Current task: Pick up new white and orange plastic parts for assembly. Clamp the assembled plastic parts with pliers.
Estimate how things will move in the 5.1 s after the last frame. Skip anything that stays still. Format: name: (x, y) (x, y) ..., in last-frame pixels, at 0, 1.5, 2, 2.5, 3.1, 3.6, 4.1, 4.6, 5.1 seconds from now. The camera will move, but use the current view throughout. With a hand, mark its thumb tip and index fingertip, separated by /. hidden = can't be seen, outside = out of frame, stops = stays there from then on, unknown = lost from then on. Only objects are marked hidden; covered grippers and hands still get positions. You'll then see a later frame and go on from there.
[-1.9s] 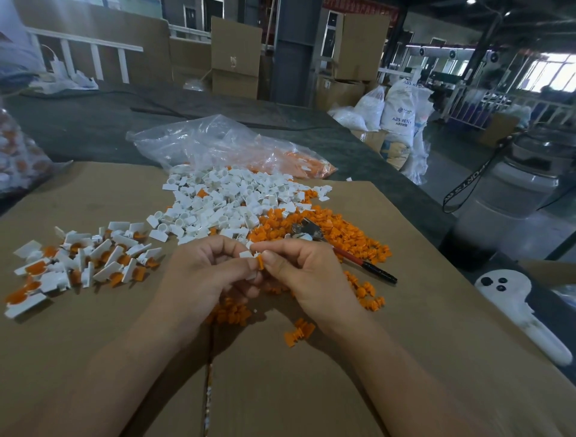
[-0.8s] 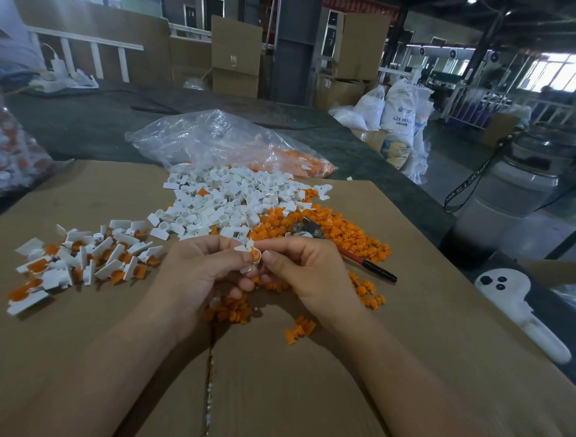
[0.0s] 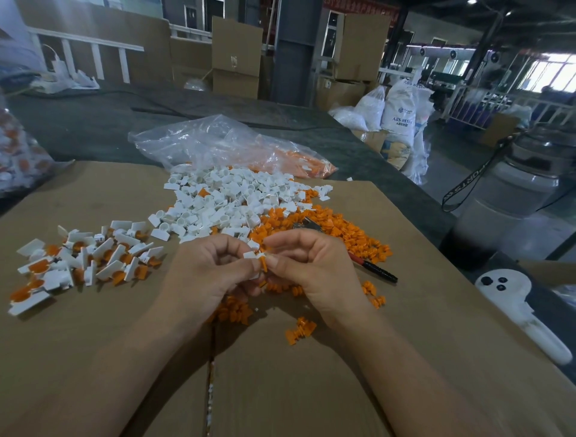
pliers with red and black handles: (351, 258) (325, 253) (333, 224) (290, 247) (285, 252) (286, 255) (290, 245) (332, 245) (327, 251)
white and orange plastic assembly: (256, 259) (246, 248) (234, 235) (224, 228) (226, 230) (226, 233) (213, 225) hidden hidden
left hand: (259, 264)/(256, 265) (249, 250)/(244, 253) (238, 240)/(237, 240) (228, 230)/(228, 231) (232, 232)/(231, 233) (232, 233)/(232, 237) (215, 228)/(204, 212) (148, 222)/(125, 215) (224, 251)/(218, 239)
right hand: (261, 260)/(262, 245) (311, 278)/(342, 251) (339, 251)/(333, 216) (307, 264)/(288, 228) (297, 272)/(284, 250) (280, 266)/(290, 266) (280, 259)/(292, 243) (315, 262)/(340, 237) (307, 271)/(336, 241)

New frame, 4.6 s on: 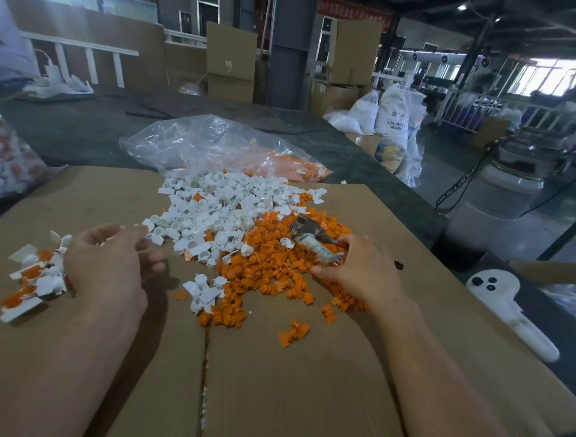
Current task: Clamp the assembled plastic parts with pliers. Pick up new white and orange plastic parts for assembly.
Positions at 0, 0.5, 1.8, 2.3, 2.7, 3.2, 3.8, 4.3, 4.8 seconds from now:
pliers with red and black handles: (324, 248) (320, 254) (339, 253) stops
left hand: (142, 227)/(119, 220) (218, 254)/(212, 243) (227, 244)/(241, 246) (238, 251)/(233, 248) (245, 258)/(237, 252) (249, 262)/(254, 253) (216, 254)/(215, 232) (220, 255)/(220, 259) (227, 248)/(237, 247)
right hand: (308, 264)/(334, 239) (301, 273)/(329, 244) (251, 281)/(253, 264) (262, 255)/(258, 251) (272, 244)/(258, 225) (273, 248)/(258, 232) (276, 251)/(264, 236) (275, 252)/(262, 238) (266, 252)/(263, 241)

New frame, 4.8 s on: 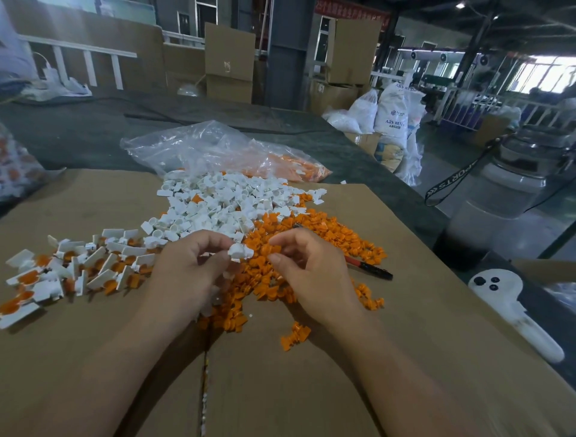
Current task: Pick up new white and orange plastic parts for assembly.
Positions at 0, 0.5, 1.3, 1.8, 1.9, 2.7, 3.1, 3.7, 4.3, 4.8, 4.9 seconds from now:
small white plastic part: (236, 251) (254, 267) (246, 260) (234, 246) (245, 249) (254, 264) (249, 259) (239, 258) (239, 257) (235, 255) (235, 255)
small orange plastic part: hidden (257, 255) (258, 253) (256, 257) (255, 259) (260, 267) (257, 263) (250, 267) (249, 264) (245, 260) (244, 260)
left hand: (226, 251)/(236, 249) (255, 262)/(262, 249) (253, 263)/(264, 250) (240, 251)/(246, 251) (248, 255)/(256, 251) (258, 281)/(258, 256) (254, 271)/(260, 247) (247, 267)/(247, 269) (247, 266)/(245, 272) (245, 268)/(242, 269) (243, 268)/(244, 269)
right hand: (266, 254)/(262, 244) (255, 257)/(250, 253) (258, 255)/(251, 248) (253, 258)/(254, 253) (253, 260)/(253, 257) (259, 266)/(257, 267) (253, 268)/(253, 265) (249, 272)/(245, 245) (246, 274)/(244, 238) (254, 270)/(243, 244) (254, 270)/(241, 245)

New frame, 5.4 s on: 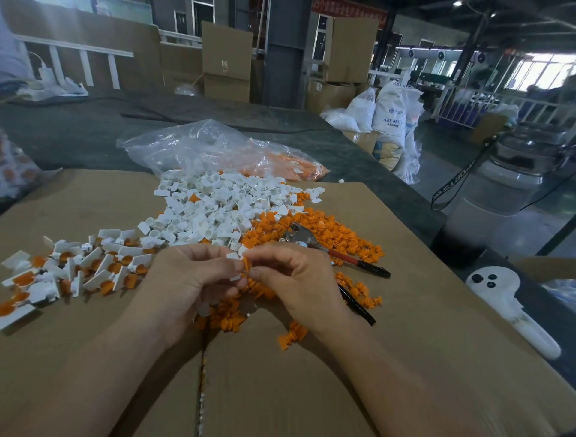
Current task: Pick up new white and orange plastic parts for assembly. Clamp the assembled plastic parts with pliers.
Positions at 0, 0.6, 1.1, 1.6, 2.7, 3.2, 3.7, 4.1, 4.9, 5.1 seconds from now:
pliers with red and black handles: (328, 252) (328, 252) (328, 252) (328, 252) (317, 232) (275, 257) (272, 259) (265, 261) (317, 246) (317, 252)
small white plastic part: (235, 258) (240, 256) (243, 258) (237, 254) (216, 242) (209, 235) (209, 235) (205, 239) hidden hidden
small orange plastic part: (246, 263) (250, 264) (253, 268) (248, 262) (228, 243) (221, 235) (220, 234) (215, 239) hidden hidden
left hand: (245, 271)/(242, 269) (251, 269)/(250, 268) (251, 269)/(251, 272) (249, 268)/(242, 267) (227, 245)/(222, 250) (223, 235)/(216, 240) (221, 238)/(217, 242) (215, 239)/(209, 247) (120, 232)/(109, 223) (181, 249)/(184, 233)
right hand: (252, 267)/(240, 252) (253, 259)/(244, 258) (252, 266)/(247, 263) (252, 257)/(253, 257) (320, 249)/(308, 216) (280, 273)/(271, 230) (277, 278)/(277, 271) (266, 276)/(273, 271) (297, 261)/(325, 235) (298, 271)/(325, 240)

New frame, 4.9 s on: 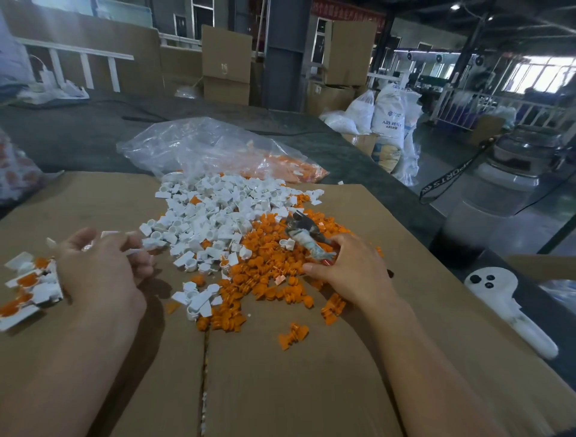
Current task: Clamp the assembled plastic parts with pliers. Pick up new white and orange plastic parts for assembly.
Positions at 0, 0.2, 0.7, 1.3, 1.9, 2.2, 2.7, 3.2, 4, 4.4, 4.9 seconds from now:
pliers with red and black handles: (318, 247) (317, 253) (314, 256) (313, 252) (329, 255) stops
small white plastic part: hidden hidden hidden (194, 244) (239, 259) (242, 260) (236, 260) (236, 256) (243, 262) (241, 261) (237, 258)
small orange plastic part: hidden hidden hidden hidden (259, 262) (253, 261) (247, 261) (249, 259) (254, 270) (253, 269) (248, 264)
left hand: (123, 234)/(112, 225) (183, 250)/(186, 235) (184, 257)/(196, 258) (193, 237)/(199, 236) (240, 260)/(238, 261) (247, 265)/(246, 263) (243, 258)/(244, 263) (250, 260)/(244, 259) (253, 271)/(250, 270) (251, 271)/(248, 273) (246, 269)/(243, 274)
right hand: (297, 262)/(325, 236) (299, 272)/(325, 241) (293, 276)/(320, 243) (290, 247)/(303, 226) (264, 262)/(261, 259) (256, 259)/(253, 261) (247, 264)/(244, 259) (250, 255)/(248, 251) (252, 266)/(247, 259) (250, 266)/(245, 263) (250, 264)/(242, 259)

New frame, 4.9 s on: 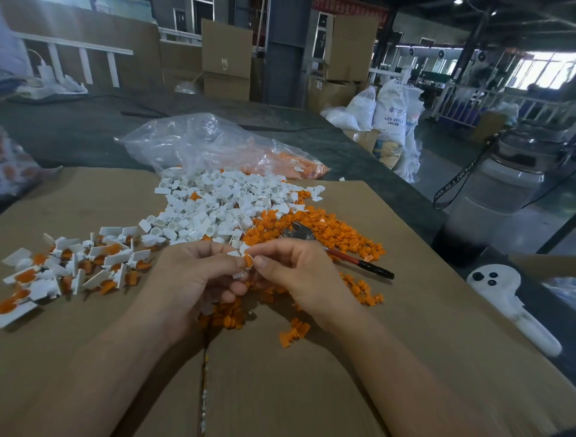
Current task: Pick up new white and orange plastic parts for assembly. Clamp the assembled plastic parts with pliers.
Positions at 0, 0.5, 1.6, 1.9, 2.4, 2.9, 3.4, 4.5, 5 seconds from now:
pliers with red and black handles: (329, 252) (329, 252) (318, 261) (319, 260) (322, 227) (283, 250) (275, 255) (281, 247) (316, 250)
small white plastic part: (238, 255) (234, 254) (234, 253) (235, 253) (227, 249) (207, 234) (208, 233) (179, 226) hidden
small orange plastic part: (248, 260) (246, 260) (245, 257) (246, 256) (239, 250) (220, 234) (220, 233) (191, 220) hidden
left hand: (246, 266)/(243, 271) (242, 263)/(240, 267) (244, 261)/(240, 260) (245, 261)/(240, 259) (238, 255)/(235, 254) (220, 233)/(220, 237) (225, 234)/(220, 236) (192, 222)/(189, 224) (117, 223)/(138, 223)
right hand: (250, 261)/(242, 256) (243, 273)/(233, 243) (304, 286)/(329, 237) (304, 281)/(326, 256) (330, 251)/(317, 221) (293, 271)/(277, 225) (282, 277)/(265, 244) (284, 266)/(283, 247) (294, 269)/(321, 256)

